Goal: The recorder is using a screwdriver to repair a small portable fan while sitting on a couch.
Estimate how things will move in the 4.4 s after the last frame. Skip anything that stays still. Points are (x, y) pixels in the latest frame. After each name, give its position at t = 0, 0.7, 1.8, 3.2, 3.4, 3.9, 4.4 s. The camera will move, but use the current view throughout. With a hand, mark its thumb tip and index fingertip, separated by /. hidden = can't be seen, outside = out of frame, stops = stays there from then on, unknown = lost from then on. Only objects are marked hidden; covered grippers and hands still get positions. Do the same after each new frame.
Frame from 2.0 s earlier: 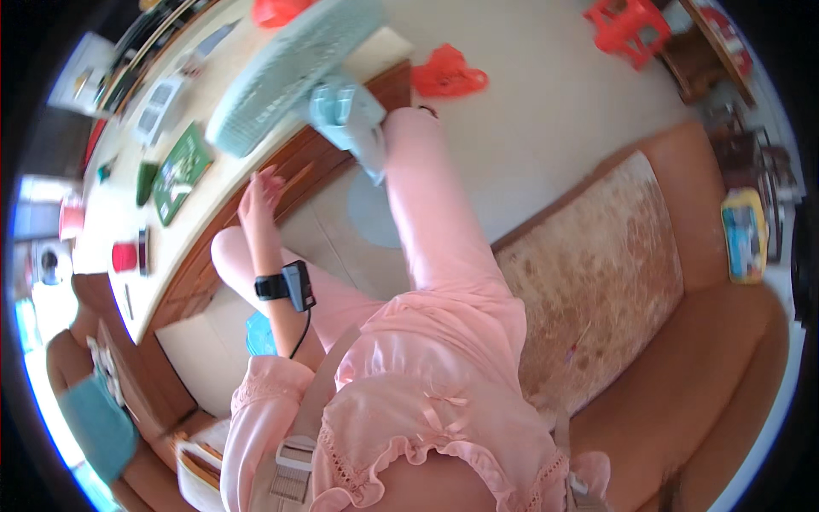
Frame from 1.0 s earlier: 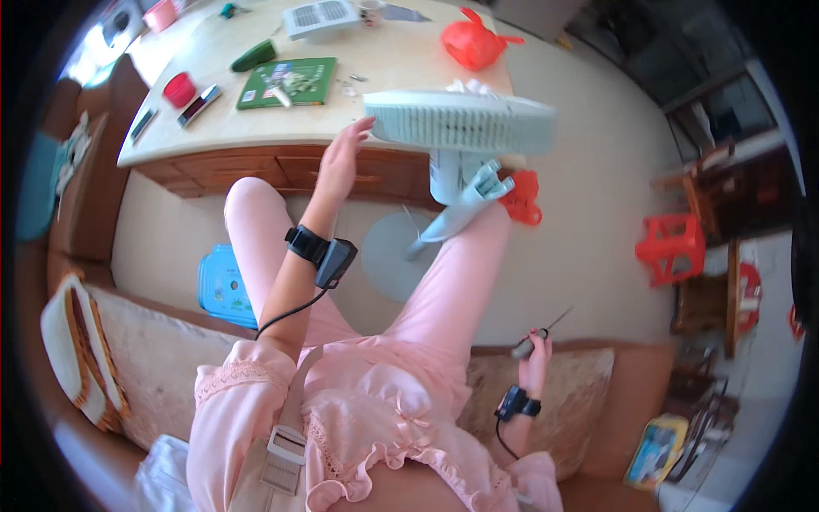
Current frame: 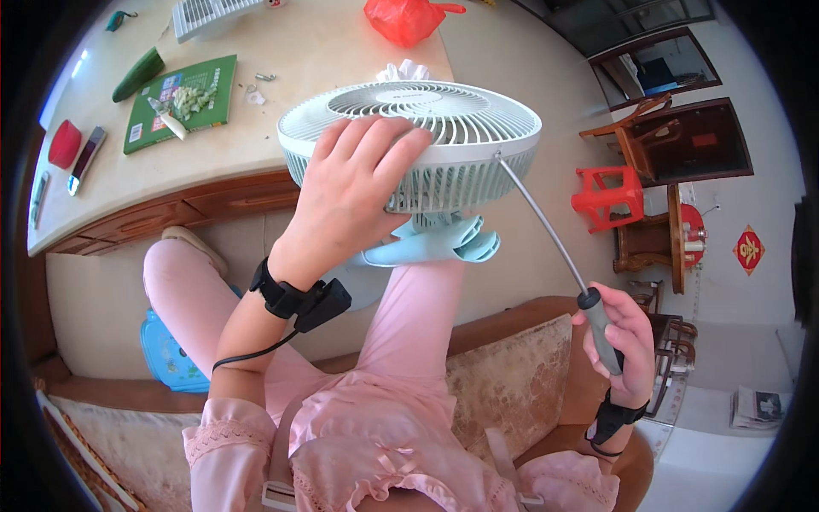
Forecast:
mint green pedestal fan: (412, 160) (418, 161) (421, 162) (424, 142) (407, 123) (391, 127) (404, 156)
large gray-handled screwdriver: (582, 287) (599, 291) (655, 248) (592, 296) (566, 319) (614, 312) (620, 256)
left hand: (399, 201)/(428, 138) (401, 202)/(433, 141) (403, 196)/(437, 142) (381, 169)/(334, 118) (319, 196)/(294, 167) (290, 176)/(278, 189) (312, 177)/(307, 119)
right hand: (610, 329)/(594, 284) (624, 334)/(610, 286) (681, 288)/(679, 249) (597, 344)/(611, 312) (555, 366)/(577, 341) (652, 349)/(653, 338) (703, 380)/(704, 331)

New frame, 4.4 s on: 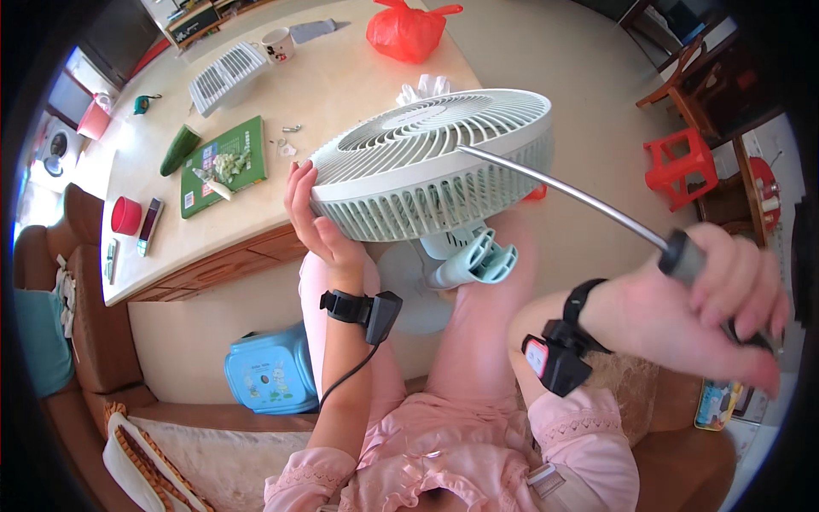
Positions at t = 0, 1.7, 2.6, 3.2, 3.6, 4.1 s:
mint green pedestal fan: (433, 173) (418, 173) (396, 175) (418, 164) (409, 159) (404, 163)
large gray-handled screwdriver: (653, 239) (674, 311) (704, 274) (713, 246) (708, 270) (717, 235)
left hand: (319, 219)/(311, 167) (416, 223)/(333, 161) (371, 197)/(337, 169) (401, 140)/(389, 140) (386, 124)/(383, 130) (363, 123)/(367, 137)
right hand: (765, 399)/(765, 333) outside/(739, 451) unknown

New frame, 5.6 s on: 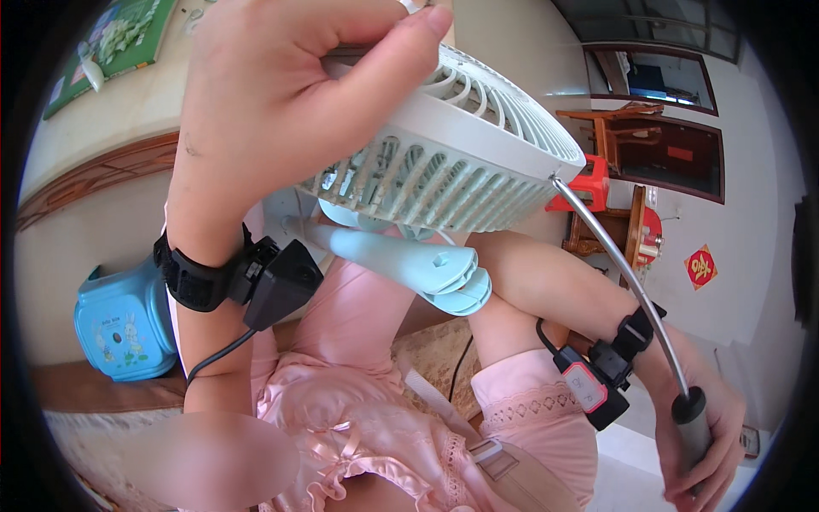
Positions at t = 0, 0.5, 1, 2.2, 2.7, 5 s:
mint green pedestal fan: (416, 141) (407, 141) (364, 145) (342, 153) (359, 170) (390, 178)
large gray-handled screwdriver: (668, 356) (680, 339) (580, 365) (585, 409) (630, 389) (675, 320)
left hand: (418, 27)/(391, 49) (395, 16)/(375, 47) (407, 46)/(371, 75) (493, 172)/(497, 151) (484, 169)/(489, 141) (491, 168)/(508, 136)
right hand: (697, 496)/(703, 500) (697, 481)/(701, 477) outside outside (678, 498)/(682, 468) (712, 456)/(708, 437)

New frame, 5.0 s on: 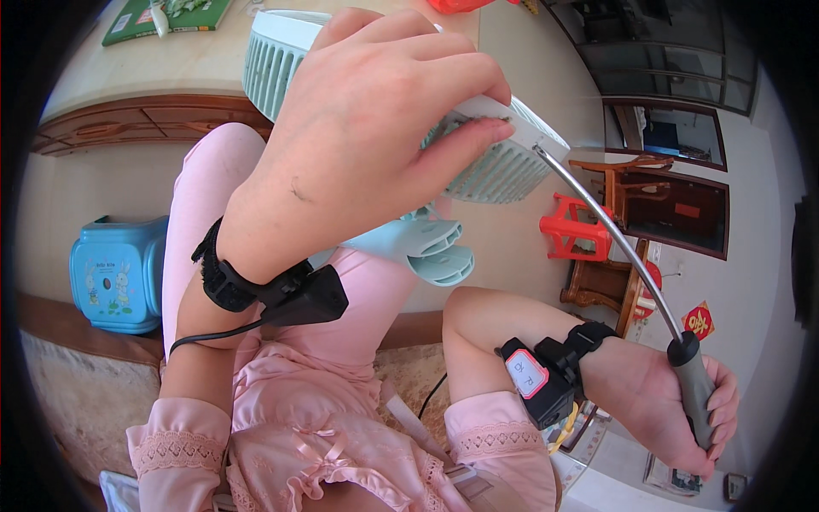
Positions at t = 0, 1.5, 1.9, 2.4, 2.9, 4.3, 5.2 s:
mint green pedestal fan: (403, 122) (401, 104) (399, 108) (387, 103) (399, 108) (401, 121) (390, 113)
large gray-handled screwdriver: (668, 320) (674, 332) (676, 336) (672, 330) (681, 340) (673, 339) (679, 351)
left hand: (484, 125)/(498, 99) (449, 150)/(504, 86) (446, 163)/(507, 111) (444, 151)/(491, 97) (453, 170)/(509, 107) (456, 124)/(480, 97) (433, 169)/(487, 109)
right hand: (715, 465)/(711, 441) (736, 445)/(712, 455) (722, 479)/(714, 475) (730, 449)/(707, 462) unknown

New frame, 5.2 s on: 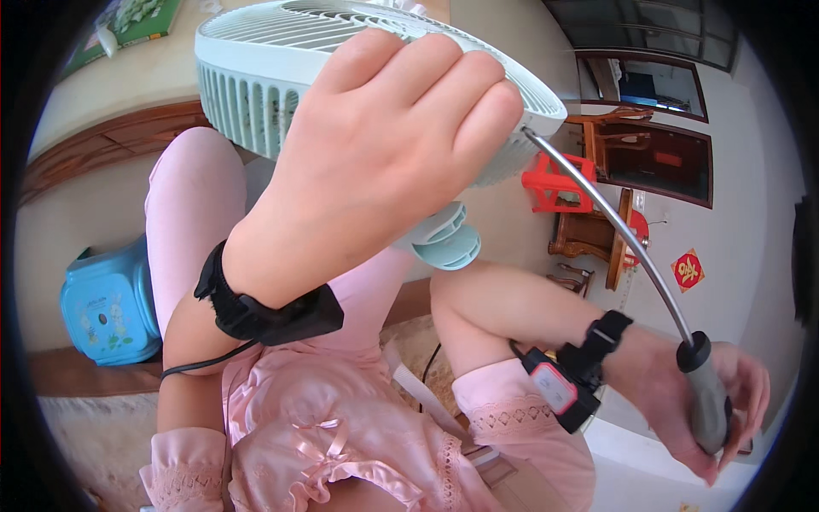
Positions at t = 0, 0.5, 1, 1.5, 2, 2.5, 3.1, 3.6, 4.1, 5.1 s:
mint green pedestal fan: (377, 102) (416, 151) (416, 91) (415, 56) (439, 75) (426, 126) (412, 92) (415, 94) (408, 96) (391, 92)
large gray-handled screwdriver: (678, 320) (540, 351) (393, 395) (369, 408) (369, 408) (369, 408) hidden hidden hidden hidden
small red-handled screwdriver: hidden hidden hidden (382, 416) (387, 439) (514, 326) (585, 200) (583, 218) (584, 216) (602, 222)
left hand: (427, 156)/(486, 94) (416, 139)/(496, 74) unknown
right hand: (697, 488)/(707, 468) (569, 342)/(569, 340) (400, 393)/(410, 393) (366, 439)/(374, 442) (383, 439)/(388, 435) (536, 351)/(541, 343) (678, 273)/(635, 272) (670, 275)/(623, 287) (670, 271)/(625, 285) (683, 302)/(691, 308)

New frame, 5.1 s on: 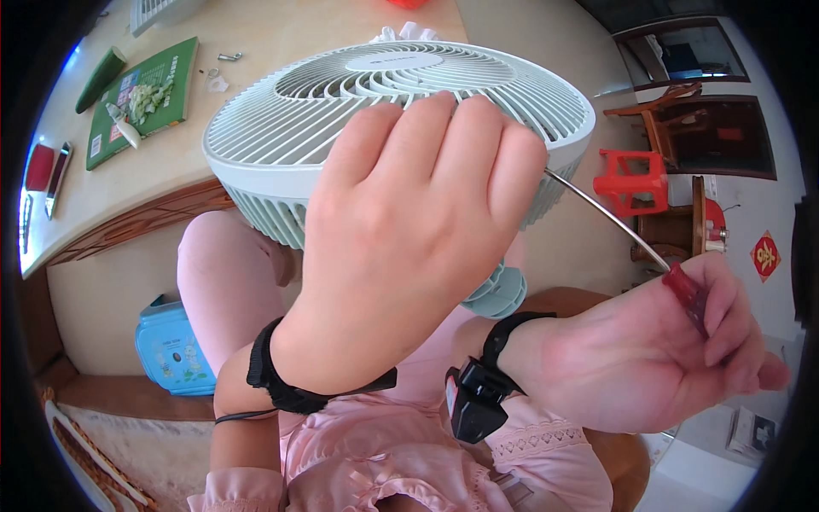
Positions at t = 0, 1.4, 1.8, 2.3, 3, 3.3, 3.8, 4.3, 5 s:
mint green pedestal fan: (399, 151) (372, 165) (371, 167) (370, 165) (368, 164) (368, 163) (364, 159) (361, 159) (362, 172)
small red-handled screwdriver: (665, 268) (669, 309) (681, 299) (665, 262) (684, 246) (660, 288) (655, 296) (653, 255) (647, 266)
left hand: (445, 225)/(491, 137) (442, 228)/(474, 150) (432, 226)/(470, 146) unknown
right hand: (751, 368)/(760, 373) (753, 390)/(757, 374) (766, 363)/(751, 384) (763, 345)/(694, 365) (778, 341)/(779, 298) (744, 378)/(756, 398) (770, 378)/(729, 412) (750, 403)/(738, 391) (774, 357)/(783, 340)

